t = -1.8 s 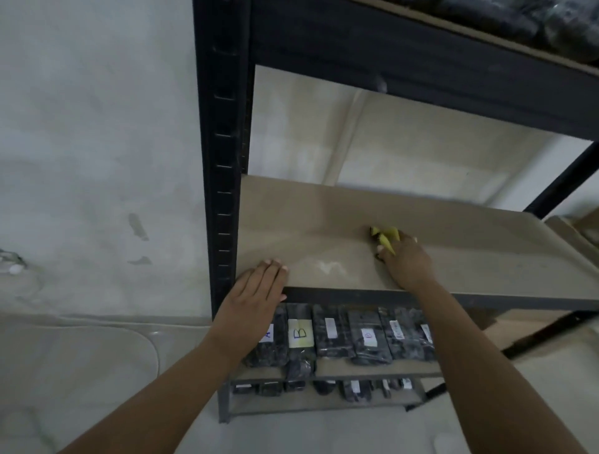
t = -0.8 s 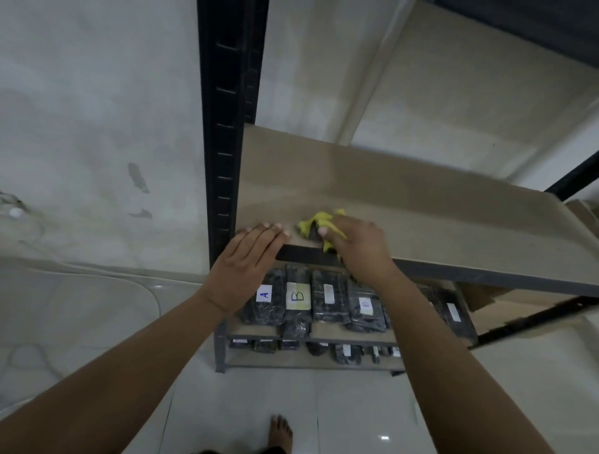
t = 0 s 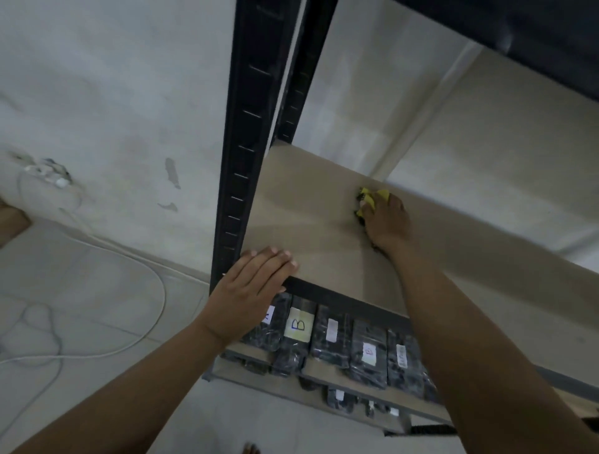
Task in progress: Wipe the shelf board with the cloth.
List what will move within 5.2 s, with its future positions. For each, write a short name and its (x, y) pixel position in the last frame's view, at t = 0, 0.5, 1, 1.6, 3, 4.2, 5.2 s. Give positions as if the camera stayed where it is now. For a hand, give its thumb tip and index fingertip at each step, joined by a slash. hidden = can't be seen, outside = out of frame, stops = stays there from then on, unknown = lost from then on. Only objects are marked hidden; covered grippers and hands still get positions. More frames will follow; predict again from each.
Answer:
yellow cloth with black trim: (371, 202) (311, 194) (285, 160) (297, 156) (301, 150) (289, 261) (327, 287)
left hand: (283, 280)/(289, 253) (292, 283)/(290, 255) (292, 281)/(286, 252) (291, 282)/(287, 253) (294, 284)/(290, 255) (300, 294)/(284, 264) (293, 285)/(271, 245)
right hand: (366, 202)/(373, 196) (311, 202)/(306, 185) (284, 166)/(282, 165) (294, 162)/(293, 157) (295, 158)/(289, 147) (299, 264)/(281, 263) (336, 292)/(322, 285)

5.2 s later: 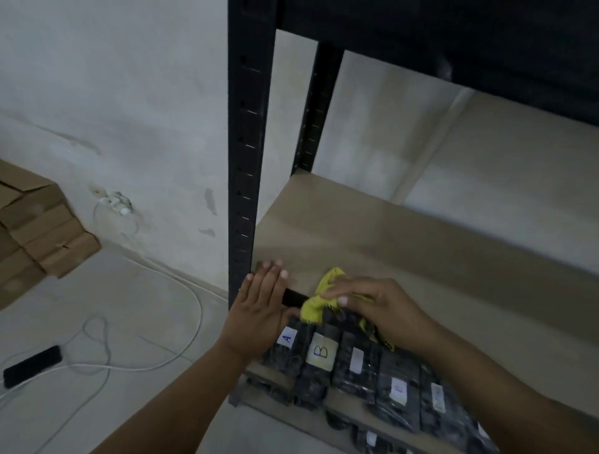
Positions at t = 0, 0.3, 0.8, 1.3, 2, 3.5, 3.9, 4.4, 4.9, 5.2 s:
yellow cloth with black trim: (326, 298) (345, 228) (343, 318) (327, 244) (359, 192) (496, 324) (470, 276) (576, 358) outside outside
left hand: (298, 297)/(279, 259) (294, 299)/(283, 267) (288, 308)/(284, 274) (321, 272)/(302, 232) (328, 281)/(305, 235) (361, 258)/(366, 237) (397, 264)/(386, 251) (507, 311)/(503, 287) (505, 312)/(505, 285) (526, 320)/(510, 290)
right hand: (335, 304)/(320, 295) (355, 217)/(341, 205) (359, 335)/(336, 317) (323, 250)/(316, 230) (360, 192)/(358, 189) (495, 332)/(498, 320) (461, 280)/(459, 273) (582, 365)/(572, 347) outside outside

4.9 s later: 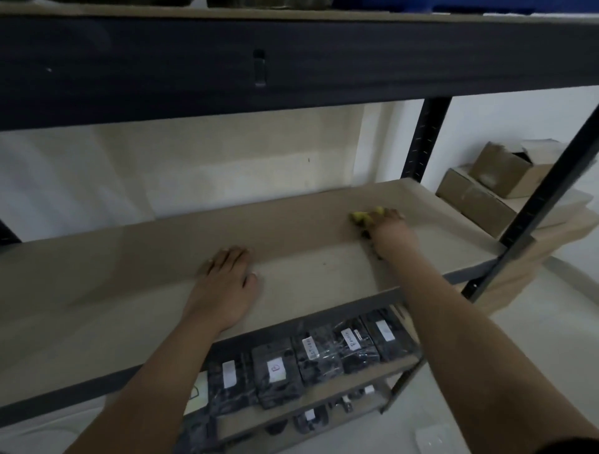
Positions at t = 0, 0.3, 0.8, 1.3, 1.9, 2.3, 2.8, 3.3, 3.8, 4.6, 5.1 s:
yellow cloth with black trim: (369, 220) (349, 263) (443, 222) (436, 248) (243, 288) (274, 271) (278, 214) (162, 320) (103, 327) (64, 240) (122, 276)
left hand: (250, 270)/(249, 245) (269, 266)/(257, 246) (272, 265)/(264, 244) (258, 278)/(258, 256) (120, 331)/(131, 303) (131, 320)/(138, 293) (128, 319)/(123, 287) (87, 299)/(91, 274) (139, 333)/(133, 301) (96, 237)/(82, 236) (146, 289)/(163, 265)
right hand: (375, 239)/(368, 222) (349, 268)/(352, 258) (459, 234)/(448, 218) (443, 248)/(444, 240) (235, 294)/(242, 282) (278, 274)/(282, 272) (270, 220)/(277, 220) (165, 278)/(146, 272) (204, 293)/(209, 259) (199, 298)/(204, 259) (196, 298)/(205, 258)

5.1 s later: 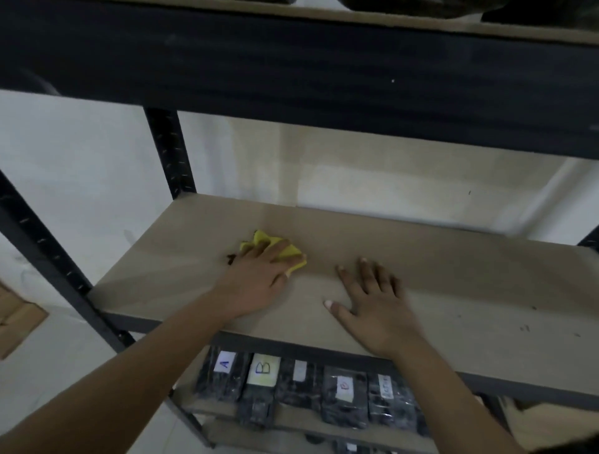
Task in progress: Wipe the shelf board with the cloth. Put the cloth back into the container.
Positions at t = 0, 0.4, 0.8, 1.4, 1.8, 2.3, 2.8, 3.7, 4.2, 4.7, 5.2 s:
yellow cloth with black trim: (270, 252) (292, 205) (257, 201) (167, 231) (234, 279) (133, 294) outside outside outside outside outside
left hand: (285, 271)/(301, 254) (302, 218)/(311, 208) (273, 209)/(275, 193) (181, 237)/(185, 216) (248, 297)/(254, 272) (146, 325)/(139, 290) outside/(204, 426) outside outside outside outside
right hand: (330, 300)/(340, 262) (331, 299)/(342, 260) (329, 300)/(340, 260) (329, 302)/(339, 263) (329, 304)/(340, 265) (334, 304)/(346, 271) outside outside outside outside outside

